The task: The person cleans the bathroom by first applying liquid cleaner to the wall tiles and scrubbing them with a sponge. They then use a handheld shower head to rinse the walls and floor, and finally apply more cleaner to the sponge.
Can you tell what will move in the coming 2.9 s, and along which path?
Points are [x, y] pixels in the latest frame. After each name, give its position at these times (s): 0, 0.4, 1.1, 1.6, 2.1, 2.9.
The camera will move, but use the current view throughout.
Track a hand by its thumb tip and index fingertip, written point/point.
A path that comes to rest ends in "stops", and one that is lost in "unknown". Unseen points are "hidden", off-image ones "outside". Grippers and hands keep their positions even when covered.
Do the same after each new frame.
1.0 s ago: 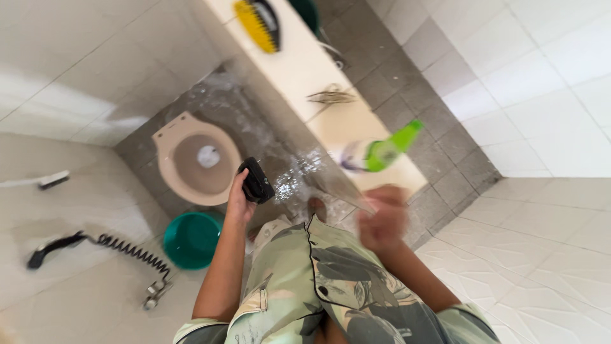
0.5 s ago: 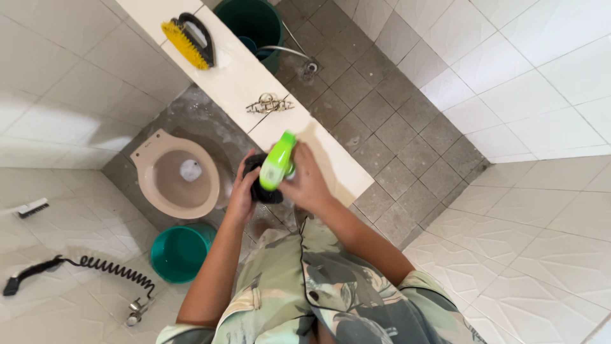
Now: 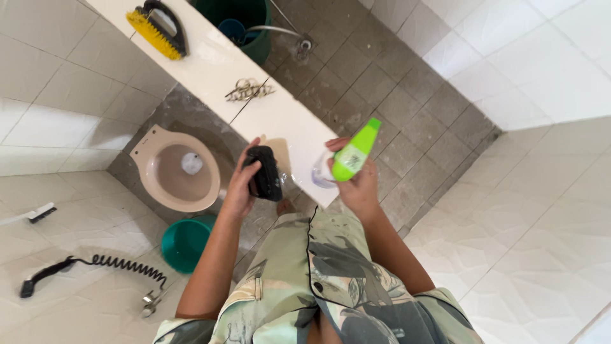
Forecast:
black sponge scrubber: [264, 173] [355, 118] [287, 67] [205, 12] outside outside
cleaner spray bottle with green head: [342, 161] [446, 82] outside outside outside outside
left hand: [258, 164]/[258, 140] [350, 107]/[337, 87] [273, 61]/[259, 56] [186, 8]/[177, 11] outside/[136, 3] outside
right hand: [329, 163]/[332, 151] [431, 84]/[433, 74] [296, 2]/outside outside outside outside

